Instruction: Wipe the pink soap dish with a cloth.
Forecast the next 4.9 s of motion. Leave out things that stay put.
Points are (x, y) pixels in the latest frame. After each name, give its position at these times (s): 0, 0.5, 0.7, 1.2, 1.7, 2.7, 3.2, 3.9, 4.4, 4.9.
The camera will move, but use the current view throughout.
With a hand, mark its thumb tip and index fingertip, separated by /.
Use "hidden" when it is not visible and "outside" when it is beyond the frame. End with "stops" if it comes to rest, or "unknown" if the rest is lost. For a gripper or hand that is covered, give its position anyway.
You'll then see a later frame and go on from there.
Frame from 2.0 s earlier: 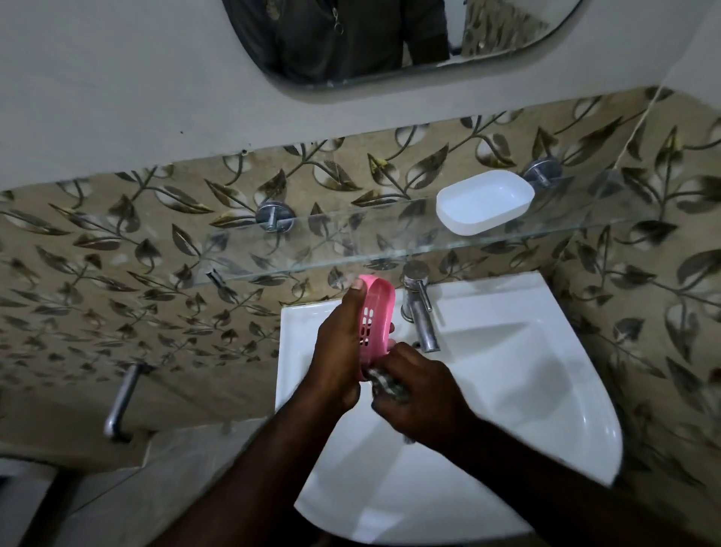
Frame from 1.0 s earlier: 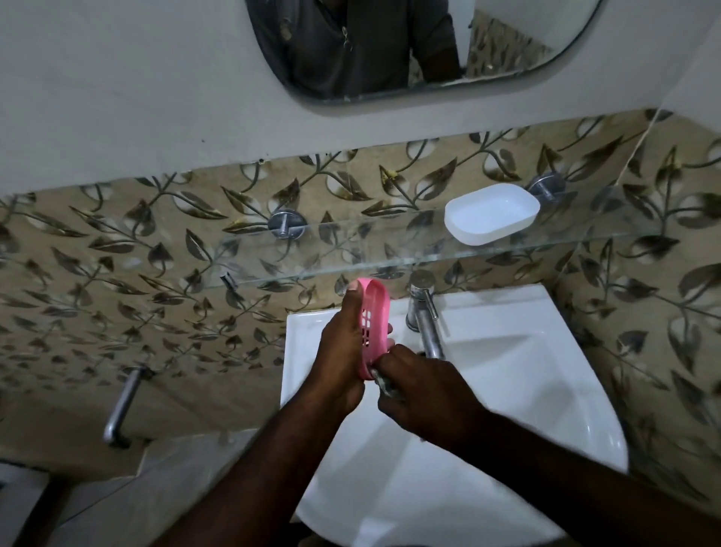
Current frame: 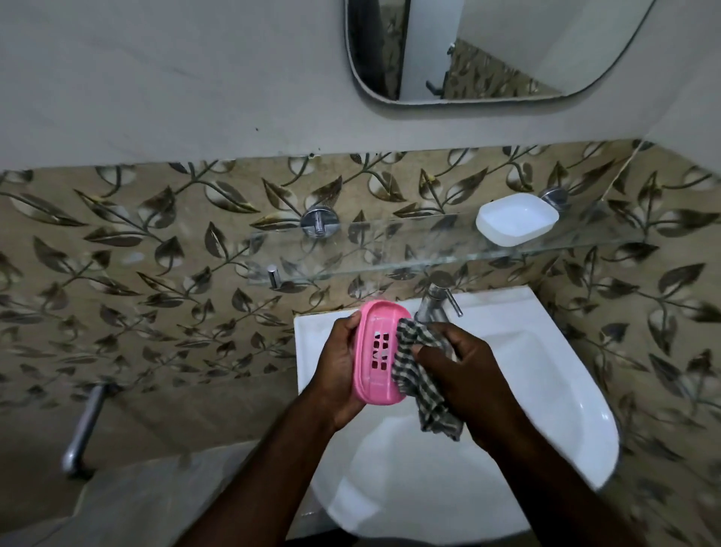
pink slotted soap dish: (381, 352) (383, 359) (387, 355) (389, 351) (393, 340) (407, 369) (396, 363) (403, 350) (400, 357) (400, 349)
checkered cloth: (426, 374) (405, 368) (403, 360) (401, 355) (401, 368) (431, 363) (412, 364) (444, 403) (428, 389) (438, 435)
left hand: (360, 317)/(395, 327) (371, 320)/(407, 328) (379, 316)/(419, 329) (380, 314)/(413, 329) (380, 307)/(412, 323) (391, 322)/(422, 328) (379, 323)/(414, 334) (375, 317)/(416, 327) (373, 321)/(411, 330) (380, 316)/(403, 320)
right hand: (418, 346)/(412, 332) (397, 349)/(386, 338) (394, 348)/(383, 333) (395, 360)/(383, 347) (405, 374)/(382, 362) (424, 345)/(418, 342) (405, 370)/(401, 363) (418, 374)/(412, 373) (420, 380)/(407, 368) (409, 408)/(404, 415)

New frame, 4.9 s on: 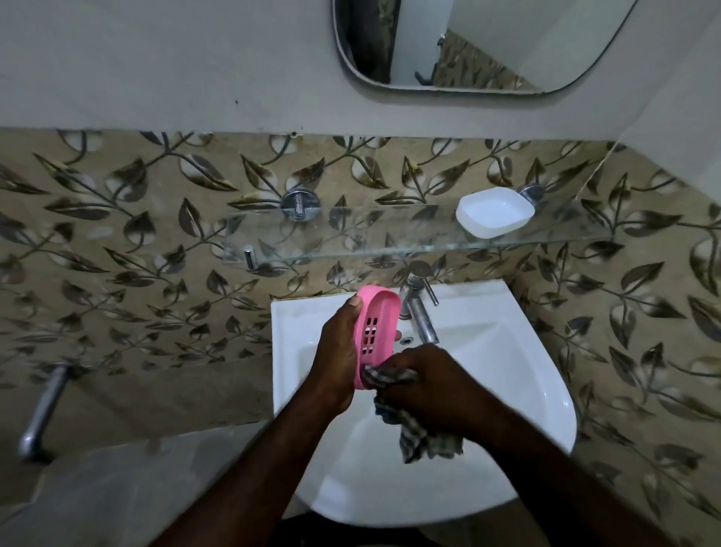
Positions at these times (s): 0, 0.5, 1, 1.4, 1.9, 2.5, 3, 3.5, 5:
pink slotted soap dish: (375, 334) (382, 351) (376, 336) (363, 338) (355, 342) (364, 341) (366, 359) (373, 328) (363, 331)
checkered cloth: (408, 417) (398, 340) (400, 408) (382, 383) (363, 388) (375, 411) (416, 349) (420, 347) (420, 340)
left hand: (356, 301)/(379, 306) (374, 307)/(390, 313) (366, 294)/(377, 308) (343, 291)/(379, 318) (336, 299)/(375, 319) (348, 300)/(378, 316) (385, 316)/(387, 300) (356, 330)/(365, 307) (350, 346)/(355, 296)
right hand: (381, 391)/(376, 397) (394, 343)/(395, 327) (376, 373)/(375, 390) (382, 381)/(369, 375) (356, 387)/(349, 384) (358, 375)/(370, 377) (398, 336)/(391, 288) (413, 313)/(407, 289) (411, 310)/(425, 291)

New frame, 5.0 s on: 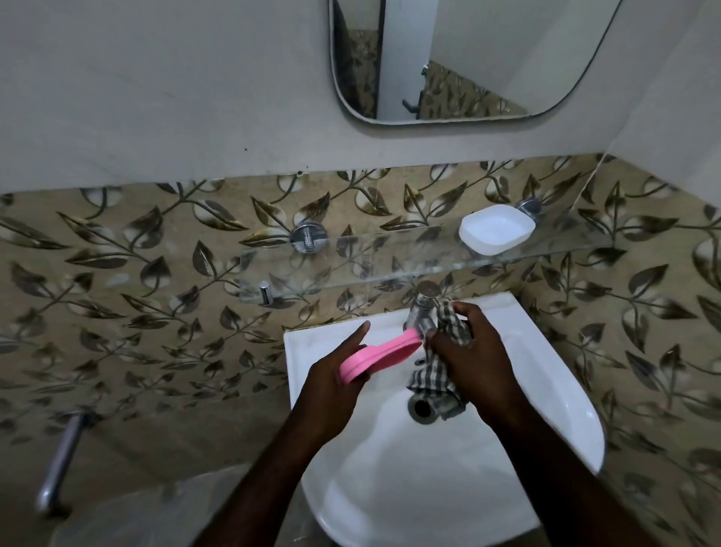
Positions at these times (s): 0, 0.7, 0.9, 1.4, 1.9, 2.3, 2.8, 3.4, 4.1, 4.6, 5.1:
pink slotted soap dish: (381, 356) (355, 322) (369, 335) (379, 348) (366, 338) (396, 347) (426, 360) (430, 357) (418, 355) (408, 346) (407, 345)
checkered cloth: (438, 361) (420, 393) (421, 385) (421, 392) (414, 412) (449, 356) (450, 342) (439, 338) (435, 332) (425, 330) (429, 337)
left hand: (369, 373)/(370, 322) (375, 358)/(362, 319) (372, 356)/(370, 328) (371, 383)/(357, 310) (312, 306)/(356, 306) (348, 300)/(404, 315) (401, 309)/(443, 320) (409, 306)/(450, 323) (397, 303)/(438, 313) (399, 294)/(433, 311) (395, 293)/(420, 310)
right hand: (426, 332)/(438, 311) (396, 357)/(394, 324) (414, 322)/(398, 319) (404, 340)/(406, 321) (391, 393)/(405, 340) (438, 341)/(439, 313) (439, 324)/(431, 305) (437, 342)/(420, 320) (421, 311)/(409, 300) (414, 327)/(406, 309) (412, 318)/(407, 311)

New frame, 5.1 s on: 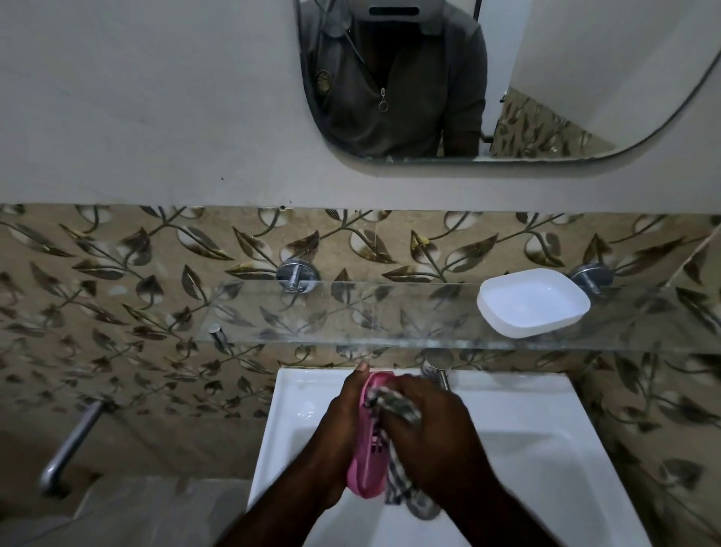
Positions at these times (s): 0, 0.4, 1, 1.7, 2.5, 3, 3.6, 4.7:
pink slotted soap dish: (371, 436) (375, 437) (375, 444) (375, 436) (374, 413) (388, 406) (388, 437) (398, 484)
checkered cloth: (395, 438) (402, 432) (409, 458) (405, 467) (420, 541) (417, 545) (415, 527) (427, 500)
left hand: (369, 364)/(403, 392) (376, 367)/(405, 391) (378, 370)/(409, 399) (377, 368)/(411, 398) (357, 353)/(399, 381) (369, 347)/(400, 372) (367, 375)/(408, 401) (391, 405)/(447, 440)
right hand: (380, 404)/(376, 394) (390, 394)/(386, 388) (394, 407)/(389, 402) (390, 418)/(386, 411) (381, 484)/(379, 477) (386, 482)/(378, 475) (424, 524)/(392, 501) (415, 463)/(404, 431)

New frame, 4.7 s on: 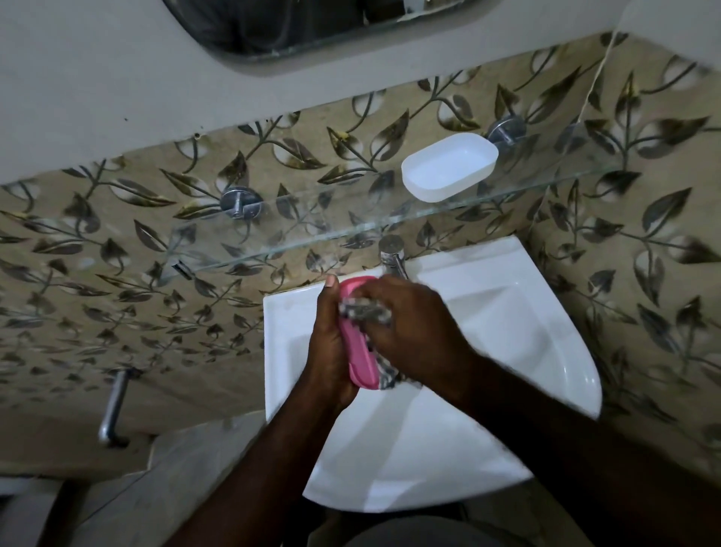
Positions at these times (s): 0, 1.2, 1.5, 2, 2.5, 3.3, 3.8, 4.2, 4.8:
pink slotted soap dish: (357, 336) (380, 353) (365, 314) (363, 318) (367, 330) (361, 305) (376, 326) (382, 330) (382, 322)
checkered cloth: (375, 336) (399, 336) (406, 382) (400, 395) (390, 346) (413, 354) (422, 341) (426, 329) (428, 323)
left hand: (338, 281)/(390, 296) (362, 283)/(396, 298) (350, 269)/(379, 280) (350, 263)/(370, 282) (355, 264)/(391, 291) (340, 250)/(386, 268) (364, 276)/(398, 294) (362, 273)/(403, 298) (395, 301)/(411, 288)
right hand: (359, 313)/(349, 295) (377, 303)/(380, 299) (381, 342)/(395, 344) (377, 368)/(364, 354) (364, 313)/(356, 298) (384, 309)/(389, 315) (397, 300)/(404, 299) (413, 295)/(414, 290) (400, 287)/(397, 266)

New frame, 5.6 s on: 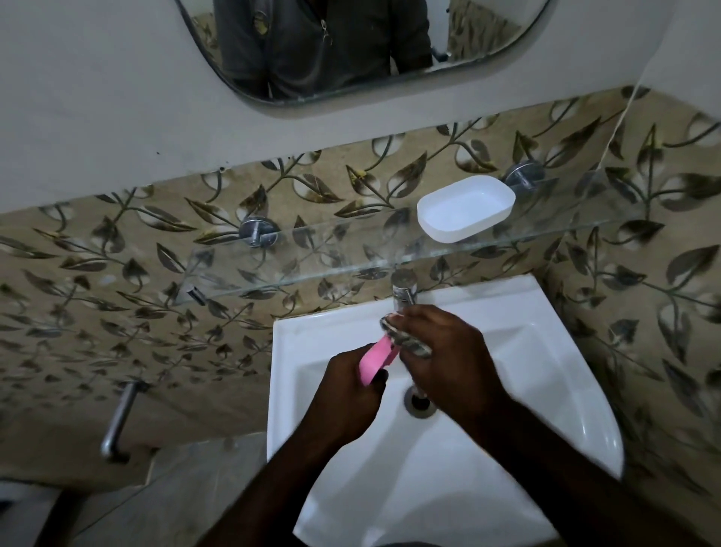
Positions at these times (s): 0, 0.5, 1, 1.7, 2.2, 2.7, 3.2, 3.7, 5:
pink slotted soap dish: (379, 359) (393, 327) (372, 350) (367, 335) (374, 337) (368, 344) (395, 345) (384, 326) (388, 311)
checkered cloth: (407, 339) (374, 368) (399, 329) (394, 319) (410, 322) (411, 353) (444, 347) (416, 315) (434, 359)
left hand: (382, 366)/(392, 372) (376, 358)/(389, 367) (375, 352)/(383, 362) (370, 342)/(369, 355) (366, 351)/(362, 360) (377, 355)/(386, 349) (393, 361)/(400, 337) (385, 338)/(391, 344) (393, 325)/(401, 318)
right hand: (399, 338)/(386, 317) (366, 374)/(348, 348) (396, 332)/(378, 306) (390, 327)/(377, 297) (403, 324)/(395, 290) (398, 332)/(384, 301) (427, 310)/(420, 293) (401, 321)/(388, 285) (409, 316)/(397, 297)

